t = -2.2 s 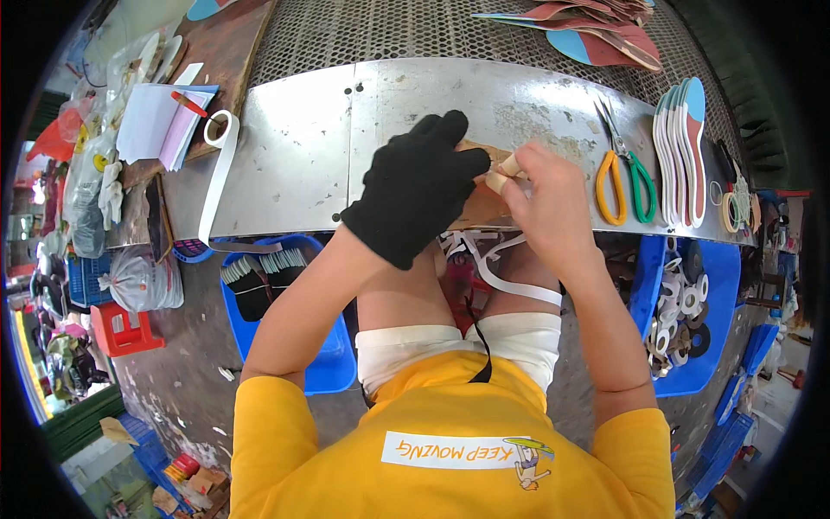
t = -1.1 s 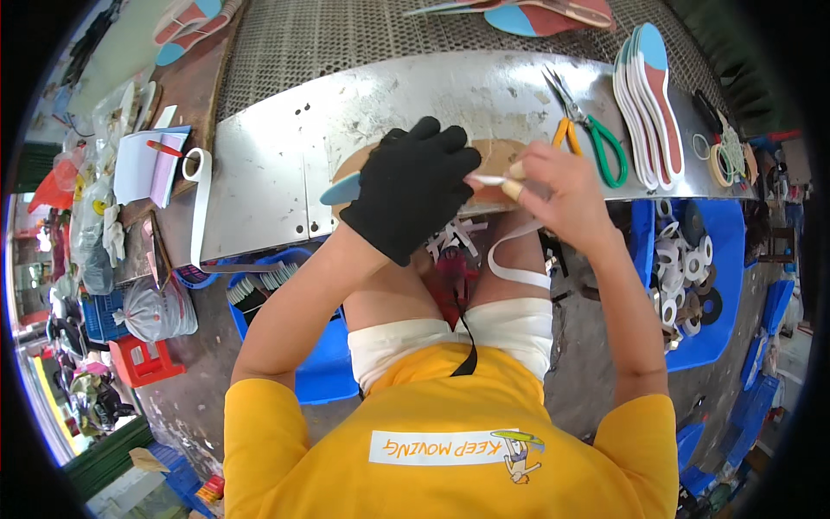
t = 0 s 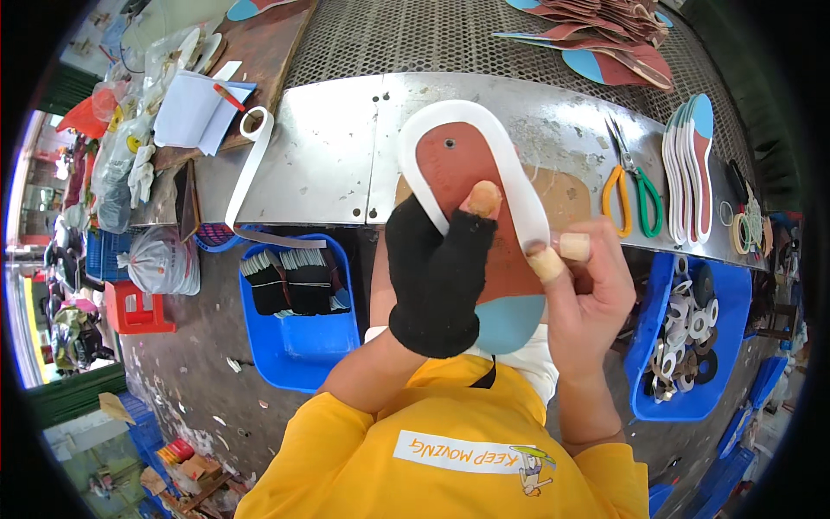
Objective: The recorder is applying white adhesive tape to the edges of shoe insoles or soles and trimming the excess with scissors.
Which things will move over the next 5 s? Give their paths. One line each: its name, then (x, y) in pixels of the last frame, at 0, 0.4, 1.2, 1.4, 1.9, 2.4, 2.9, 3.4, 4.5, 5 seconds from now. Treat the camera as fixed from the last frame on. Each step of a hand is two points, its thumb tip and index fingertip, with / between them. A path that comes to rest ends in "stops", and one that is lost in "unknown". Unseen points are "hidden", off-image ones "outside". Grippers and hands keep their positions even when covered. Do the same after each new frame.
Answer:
red and blue insole: (482, 234) (480, 217) (452, 242) (439, 268) (445, 224) (436, 224) (452, 229) (471, 216) (472, 217) (494, 214)
scissors with green and yellow handles: (628, 179) (628, 179) (628, 179) (631, 180) (587, 278) (541, 270) (546, 274) (605, 175) (609, 181) (609, 181)
white tape strip: (525, 214) (513, 195) (519, 277) (488, 288) (484, 184) (474, 179) (510, 202) hidden hidden hidden
left hand: (482, 189)/(486, 150) (477, 158)/(473, 119) (472, 223)/(486, 221) (440, 228)/(466, 240) (433, 174)/(455, 171) (439, 180)/(473, 173) (456, 188)/(472, 193) (475, 182)/(493, 174) (511, 207)/(503, 188) (493, 180)/(497, 198)
right hand: (531, 253)/(544, 245) (522, 237)/(528, 221) (531, 224)/(526, 227) (624, 199)/(639, 189) (569, 284)/(581, 254) (531, 305)/(556, 275) (533, 301)/(558, 277) (588, 218)/(599, 191) (515, 233)/(532, 247) (520, 235)/(537, 244)

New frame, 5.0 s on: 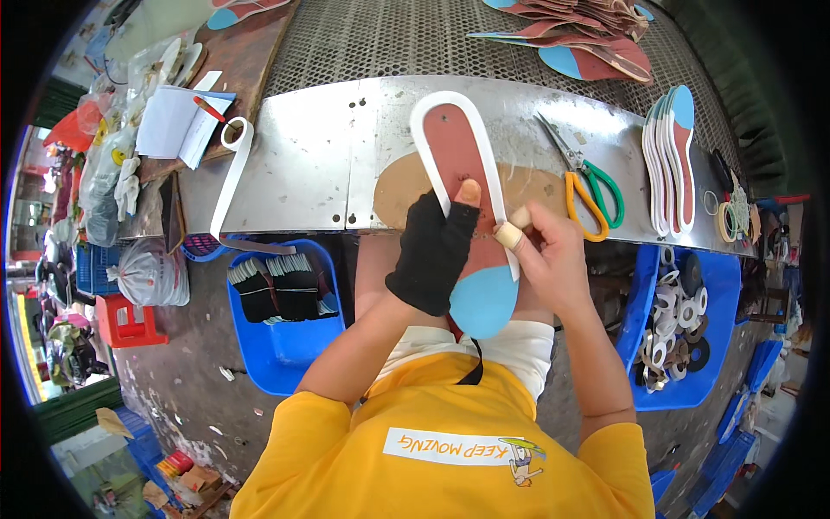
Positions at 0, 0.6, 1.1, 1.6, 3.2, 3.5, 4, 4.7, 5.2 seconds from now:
red and blue insole: (469, 214) (490, 246) (511, 210) (503, 221) (498, 218) (684, 132) (684, 155) stops
red and blue insole: hidden hidden hidden hidden hidden hidden (562, 33) (475, 90) (463, 137)
red and blue insole: hidden hidden hidden hidden hidden hidden hidden (478, 52) (486, 98)
white tape strip: hidden hidden hidden hidden hidden (473, 231) (444, 180) (440, 175) (516, 194)
left hand: (465, 182)/(472, 199) (509, 250)/(500, 236) (495, 234)/(508, 207) (489, 225)/(491, 189) (457, 220)/(473, 207) (466, 203)/(485, 174) (437, 165)/(456, 169) (436, 173)/(460, 183) (472, 207)/(472, 197)
right hand: (497, 234)/(515, 242) (486, 177)/(502, 140) (547, 137)/(534, 148) (551, 155)/(544, 158) (557, 206)/(556, 179) (673, 175)/(699, 157) (589, 92)/(591, 76) (514, 124)/(520, 116) (544, 188)/(533, 176)

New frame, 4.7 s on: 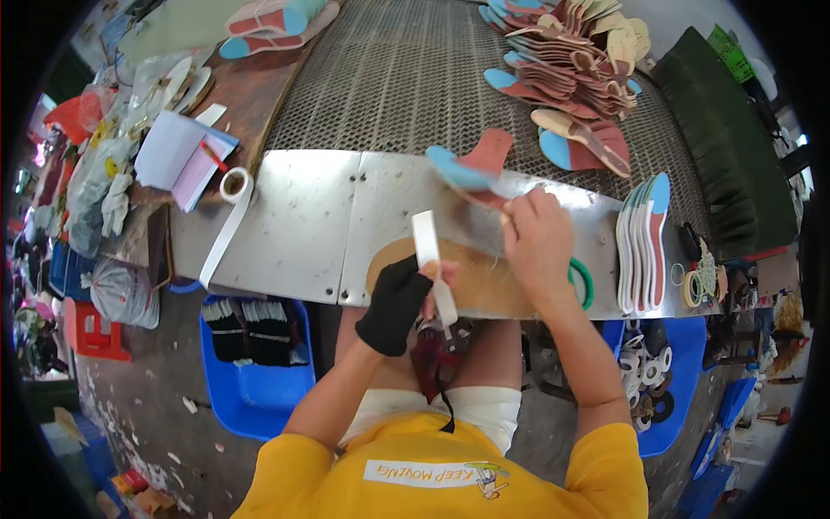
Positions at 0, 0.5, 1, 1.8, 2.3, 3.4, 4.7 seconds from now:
red and blue insole: (477, 188) (460, 233) (458, 238) (454, 285) (438, 282) (454, 286) (474, 306)
red and blue insole: (488, 156) (488, 204) (514, 204) (515, 187) stops
white tape strip: (434, 266) (503, 291) (511, 332) (510, 341) (462, 329) (460, 266) (511, 303)
left hand: (432, 266)/(451, 273) (462, 299)/(462, 288) (416, 207)/(400, 189) (413, 261)/(418, 240) (417, 264)/(416, 245) (425, 273)/(449, 263) (489, 306)/(491, 293)
right hand: (506, 220)/(513, 215) (528, 291)/(520, 278) (542, 231)/(531, 217) (522, 289)/(517, 278) (445, 259)/(454, 251) (475, 274)/(478, 270) (526, 314)/(532, 310)

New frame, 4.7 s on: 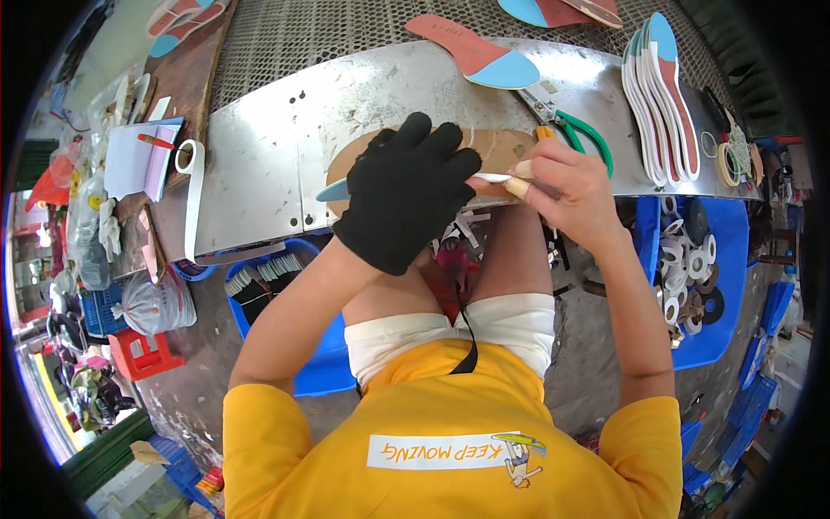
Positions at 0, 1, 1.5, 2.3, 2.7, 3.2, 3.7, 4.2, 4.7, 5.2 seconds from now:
red and blue insole: (441, 189) (366, 252) (388, 234) (359, 234) (381, 309) (350, 330) (363, 332) (343, 277) (353, 229) (404, 229)
scissors with green and yellow handles: (562, 126) (562, 126) (562, 126) (562, 126) (556, 137) (507, 335) (497, 335) (584, 127) stops
white tape strip: (493, 178) (442, 173) (423, 154) (444, 239) (454, 263) (407, 259) (418, 229) hidden hidden hidden
left hand: (464, 187)/(460, 170) (401, 194)/(420, 172) (389, 151)/(393, 111) (423, 223)/(415, 196) (393, 259)/(405, 242) (350, 271)/(370, 253) (358, 272)/(379, 256) (367, 210)/(388, 193) (403, 194)/(407, 173) (441, 199)/(440, 189)
right hand: (519, 190)/(525, 183) (477, 245)/(490, 237) (466, 226)/(475, 211) (462, 237)/(469, 245) (578, 161)/(585, 135) (490, 369)/(508, 321) (482, 365)/(504, 337) (533, 197)/(526, 172) (443, 228)/(465, 231) (444, 169)/(475, 180)

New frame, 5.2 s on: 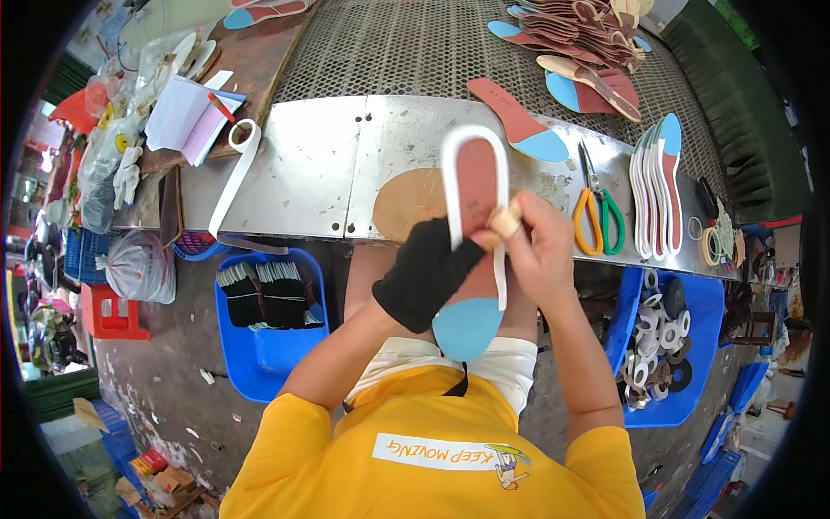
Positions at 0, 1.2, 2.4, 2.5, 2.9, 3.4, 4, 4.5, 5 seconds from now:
red and blue insole: (475, 244) (495, 223) (483, 219) (481, 228) (691, 172) (672, 184) stops
white tape roll: (244, 135) (244, 135) (244, 135) (244, 135) (244, 135) (244, 135) (244, 135) (243, 138) (259, 127)
white tape strip: hidden hidden hidden hidden hidden (249, 175) (344, 230) (379, 280) (402, 282)
left hand: (487, 233)/(482, 228) (470, 230)/(471, 193) (461, 246)/(467, 216) (449, 223)/(473, 212) (446, 245)/(450, 228) (273, 204)/(262, 197) (325, 268)/(316, 260) (250, 152)/(237, 171) (263, 129)/(239, 136)
right hand: (494, 212)/(512, 226) (503, 220)/(501, 214) (565, 166)/(567, 133) (552, 191)/(545, 161) (680, 197)/(696, 181) (566, 196)/(563, 177) (425, 298)/(434, 292) (542, 405)/(539, 401) (565, 286)/(565, 264)

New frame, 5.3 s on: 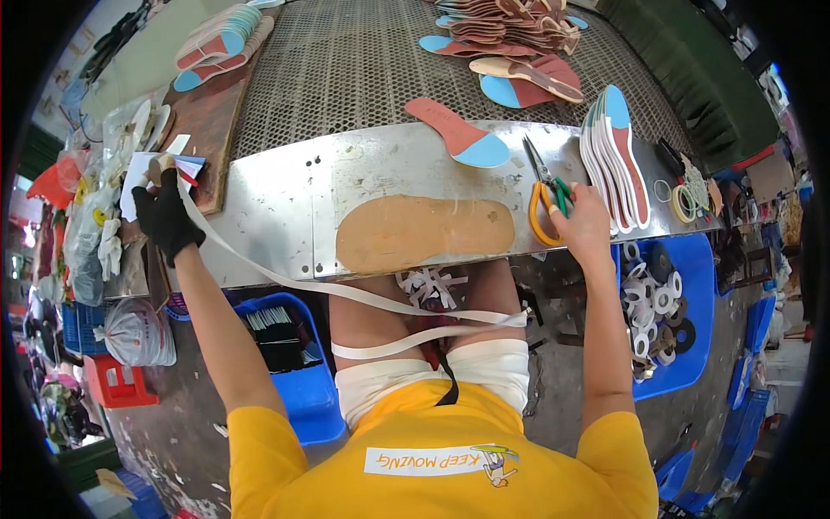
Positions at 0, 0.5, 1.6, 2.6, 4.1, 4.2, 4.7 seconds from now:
red and blue insole: (458, 134) (458, 134) (458, 134) (449, 167) (403, 235) (402, 233) (408, 237)
scissors with green and yellow handles: (547, 192) (554, 285) (560, 273) (552, 209) stops
white tape roll: (162, 167) (450, 268) (482, 276) hidden hidden hidden hidden
white tape strip: (376, 301) (430, 301) (441, 318) (487, 279) (361, 339) (359, 336) (424, 267)
left hand: (167, 171)/(163, 177) (428, 315)/(435, 278) (440, 330)/(449, 280) (422, 196)/(424, 181) (374, 219)/(366, 202) (374, 219)/(368, 202) (376, 223)/(381, 206)
right hand: (558, 205)/(567, 193) (547, 311)/(545, 284) (553, 303)/(568, 280) (562, 208)/(555, 210) (395, 207)/(398, 197) (395, 207)/(398, 197) (404, 210)/(408, 202)

